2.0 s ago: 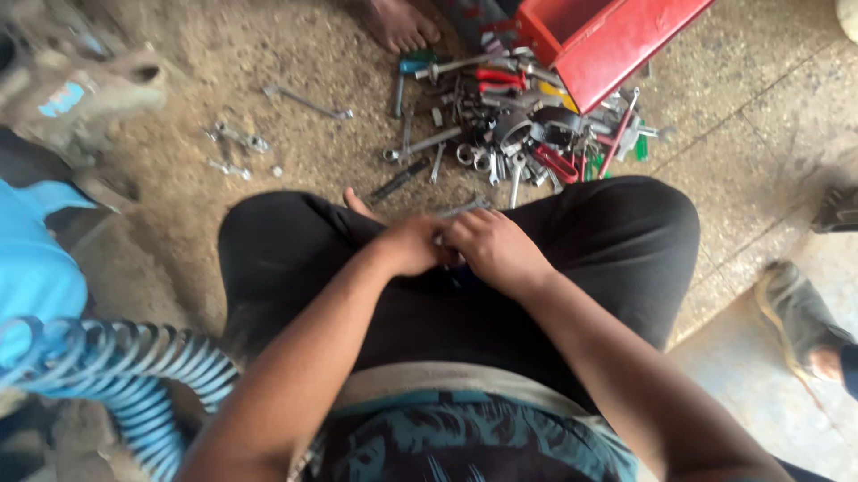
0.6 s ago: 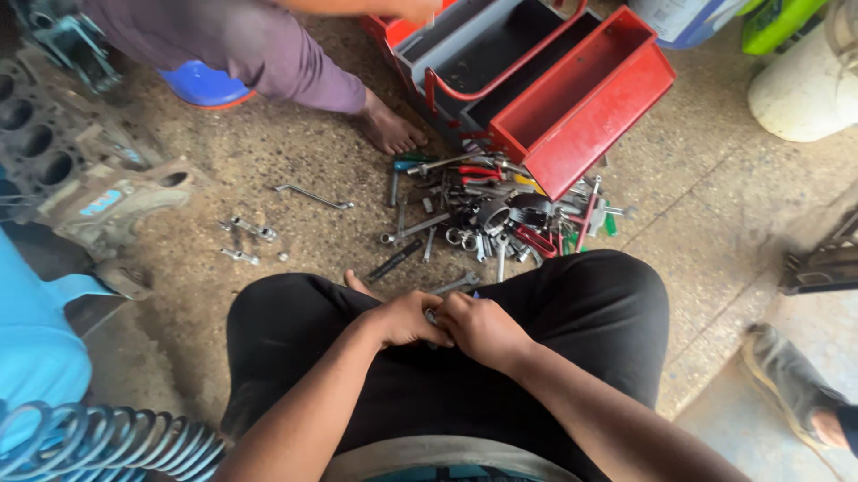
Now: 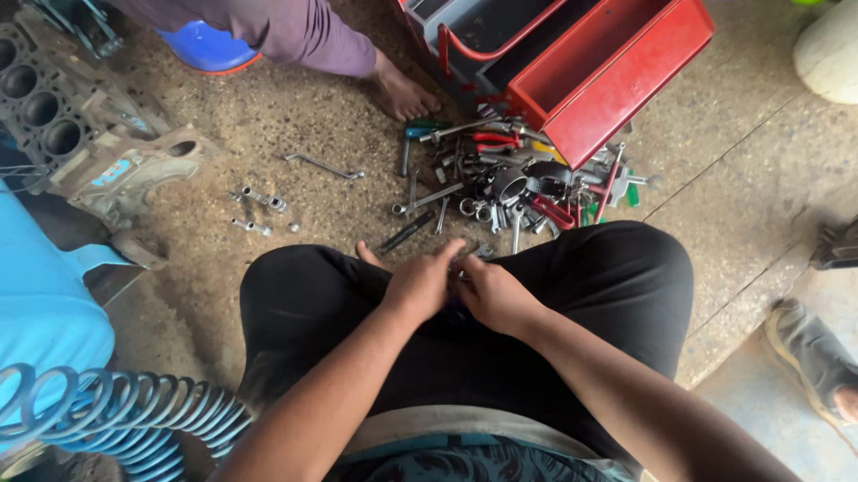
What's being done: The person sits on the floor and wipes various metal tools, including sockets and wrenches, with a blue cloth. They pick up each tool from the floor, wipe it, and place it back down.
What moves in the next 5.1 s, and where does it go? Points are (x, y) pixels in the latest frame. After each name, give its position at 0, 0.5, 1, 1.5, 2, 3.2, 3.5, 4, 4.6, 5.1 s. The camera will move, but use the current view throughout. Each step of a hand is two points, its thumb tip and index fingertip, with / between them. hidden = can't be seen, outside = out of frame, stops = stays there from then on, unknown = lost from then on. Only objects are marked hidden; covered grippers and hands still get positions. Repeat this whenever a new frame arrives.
blue cloth: (457, 303) (455, 295) (453, 287) (453, 282) (443, 279) (456, 285) (467, 267) (464, 275) (445, 259) (449, 243)
chrome socket: hidden hidden (437, 263) (444, 273) (438, 283) (428, 262) (425, 257) (434, 257) (406, 237) (424, 238)
short thin metal rod: hidden hidden hidden hidden hidden (455, 304) (469, 268) (463, 280) (457, 304) (452, 324)
left hand: (443, 280)/(455, 246) (454, 308)/(451, 288) (445, 282)/(442, 266) (453, 305)/(449, 234) (460, 319)/(449, 254) (449, 241)/(439, 257) (431, 232)/(447, 235) (446, 238)/(461, 235) (406, 207)/(428, 214) (401, 209)/(446, 216)
right hand: (457, 288)/(455, 272) (451, 293)/(452, 297) (451, 280)/(458, 261) (452, 277)/(450, 267) (448, 296)/(439, 278) (459, 271)/(451, 273) (480, 238)/(475, 236) (471, 245)/(469, 246) (464, 249)/(465, 250) (459, 336)/(443, 320)

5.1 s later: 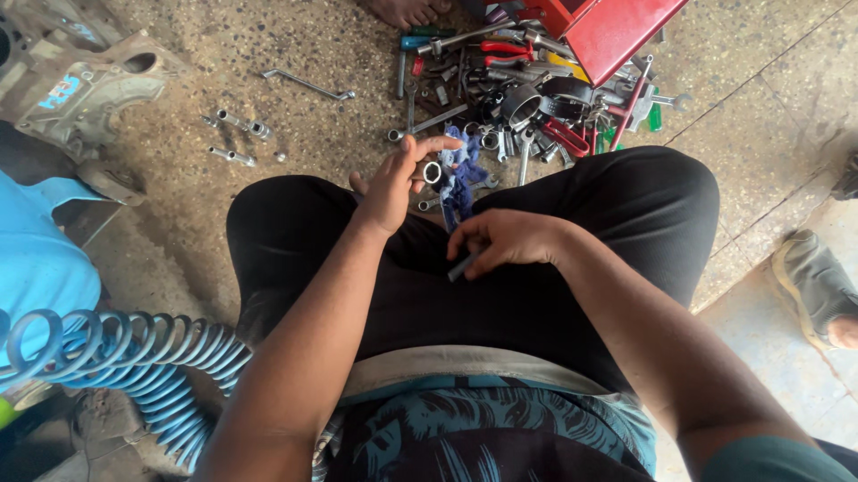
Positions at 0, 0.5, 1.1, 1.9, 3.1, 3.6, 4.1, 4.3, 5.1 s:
blue cloth: (460, 177) (468, 225) (474, 197) (486, 205) (467, 197) (468, 206) (461, 216) (461, 203) (461, 221)
chrome socket: (432, 171) (445, 187) (447, 160) (448, 170) (429, 180) (455, 185) (435, 195) (433, 196) (441, 194)
short thin metal rod: (463, 265) (485, 177) hidden hidden hidden hidden hidden hidden (460, 185)
left hand: (405, 137)/(456, 145) (464, 193)/(473, 187) (447, 151)/(454, 159) (478, 179)/(468, 182) (426, 175)/(433, 161) (459, 201)/(457, 183) (462, 203)/(459, 190) (455, 202)/(451, 190) (454, 208)/(448, 187)
right hand: (470, 277)/(452, 260) (471, 184)/(486, 181) (537, 139)/(532, 152) (488, 167)/(492, 161) (472, 180)/(469, 176) (481, 165)/(478, 162) (468, 188)/(480, 177) (499, 146)/(506, 152) (457, 195)/(457, 181)

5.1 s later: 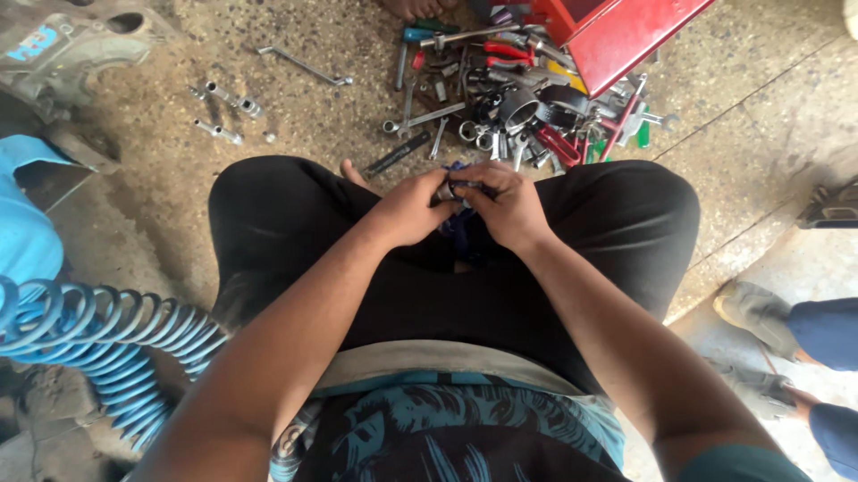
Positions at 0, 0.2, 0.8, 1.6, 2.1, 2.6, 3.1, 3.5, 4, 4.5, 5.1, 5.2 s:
blue cloth: (460, 221) (459, 217) (444, 206) (455, 198) (463, 186) (449, 195) (451, 220) (453, 227) (443, 224) (454, 230) stops
short thin metal rod: (465, 183) hidden hidden hidden hidden (475, 181) hidden hidden hidden hidden hidden (464, 203)
left hand: (456, 206)/(452, 185) (462, 208)/(458, 184) (454, 224)/(443, 187) (465, 208)/(455, 180) (471, 198)/(449, 172) (456, 194)/(439, 173) (451, 207)/(443, 174) (450, 208)/(442, 187) (441, 222)/(436, 214) (442, 214)/(442, 196) (440, 226)/(439, 195) (442, 218)/(436, 186)
right hand: (462, 194)/(462, 179) (462, 196)/(473, 185) (453, 218)/(441, 207) (462, 192)/(463, 189) (500, 218)/(504, 203) (485, 175)/(483, 166) (457, 205)/(458, 194) (453, 203)/(457, 205) (448, 211)/(445, 200) (446, 203)/(452, 204) (455, 216)/(450, 205) (454, 210)/(458, 201)

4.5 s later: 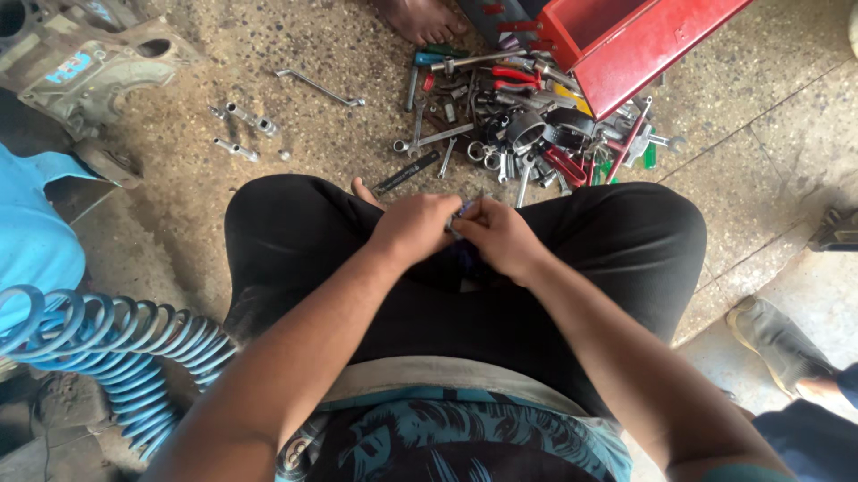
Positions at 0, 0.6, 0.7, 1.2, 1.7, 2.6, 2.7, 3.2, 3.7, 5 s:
blue cloth: (463, 249) (463, 254) (464, 254) (463, 252) (460, 249) (464, 233) (466, 236) (462, 244) (455, 253) (445, 260)
chrome socket: hidden (442, 224) (445, 223) (448, 218) (445, 217) (440, 206) (442, 209) (442, 213) (447, 230) (440, 223)
left hand: (451, 234)/(452, 216) (449, 246)/(449, 215) (451, 238)/(446, 206) (462, 228)/(448, 215) (461, 227)/(462, 203) (463, 225)/(458, 187) (462, 233)/(461, 194) (461, 236)/(452, 213) (459, 250)/(453, 228) (455, 242)/(441, 222)
right hand: (456, 223)/(461, 224) (464, 237)/(460, 226) (463, 230)/(467, 221) (465, 220)/(467, 213) (465, 226)/(469, 220) (476, 215)/(474, 201) (475, 217)/(470, 202) (467, 232)/(464, 220) (467, 247)/(464, 234) (453, 239)/(452, 227)

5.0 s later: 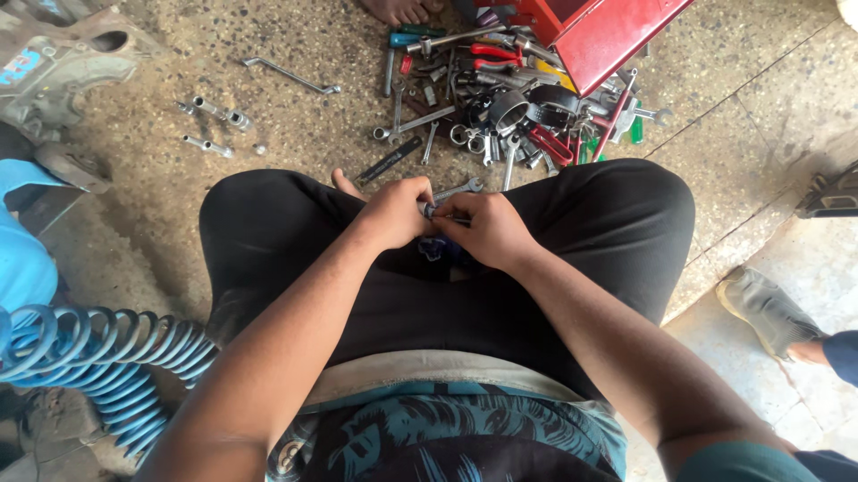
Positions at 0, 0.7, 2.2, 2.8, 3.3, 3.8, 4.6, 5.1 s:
blue cloth: (433, 246) (436, 256) hidden hidden hidden (439, 224) (462, 241) (472, 206)
chrome socket: (426, 209) (429, 217) hidden hidden hidden hidden (435, 224) (426, 201)
short thin metal rod: (453, 218) hidden hidden hidden hidden hidden (459, 215) (490, 176)
left hand: (443, 228)/(428, 208) (437, 251)/(432, 222) (439, 181)/(422, 172) (448, 208)/(435, 205) (447, 223)/(434, 223) (447, 244)/(435, 224) (456, 239)/(437, 206) (447, 201)/(430, 194)

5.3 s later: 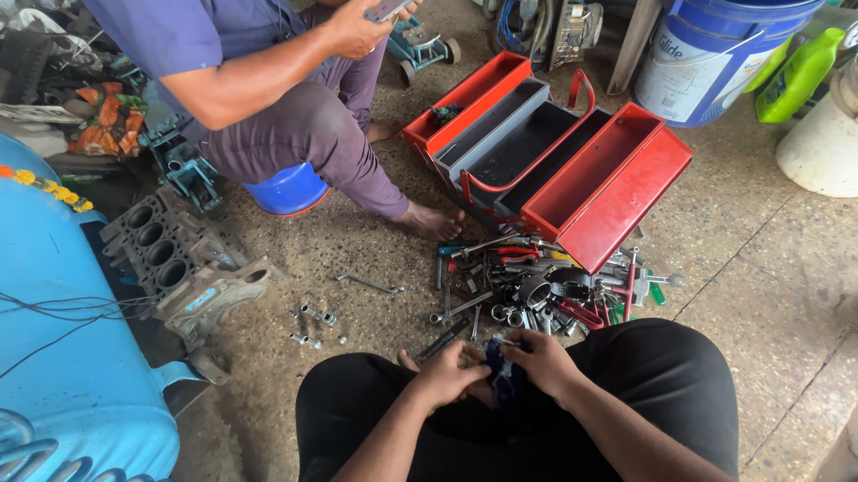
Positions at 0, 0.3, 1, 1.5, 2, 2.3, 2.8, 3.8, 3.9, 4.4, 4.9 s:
blue cloth: (501, 371) (492, 362) (489, 368) (489, 368) (494, 371) (493, 371) (483, 404) (495, 424) (498, 423) (486, 414) (493, 403)
chrome socket: (468, 361) (456, 351) (451, 347) (438, 339) (388, 301) (329, 291) (332, 295) (339, 305) stops
short thin metal rod: (507, 341) (497, 331) (491, 331) (496, 332) (504, 330) (501, 331) (498, 361) (490, 425) (493, 421) (488, 410) (483, 399)
small steel socket: (471, 284) (471, 284) (471, 284) (471, 284) (471, 284) (471, 284) (471, 284) hidden hidden (448, 314) (436, 348)
left hand: (486, 368)/(469, 349) (485, 362)/(475, 319) (476, 359)/(468, 312) (472, 352)/(452, 313) (384, 304)/(381, 292) (342, 299)/(333, 287) (348, 311)/(340, 300) (462, 286)/(465, 284) (460, 287)/(464, 282) (457, 325)/(456, 311) (451, 354)/(450, 350)
right hand: (502, 350)/(502, 346) (495, 339)/(495, 333) (489, 340)/(487, 332) (493, 337)/(492, 333) (492, 332)/(495, 336) (499, 339)/(500, 339) (482, 387)/(481, 387) (494, 428)/(490, 422) (494, 426)/(487, 419) (498, 444)/(490, 428) (491, 407)/(487, 397)

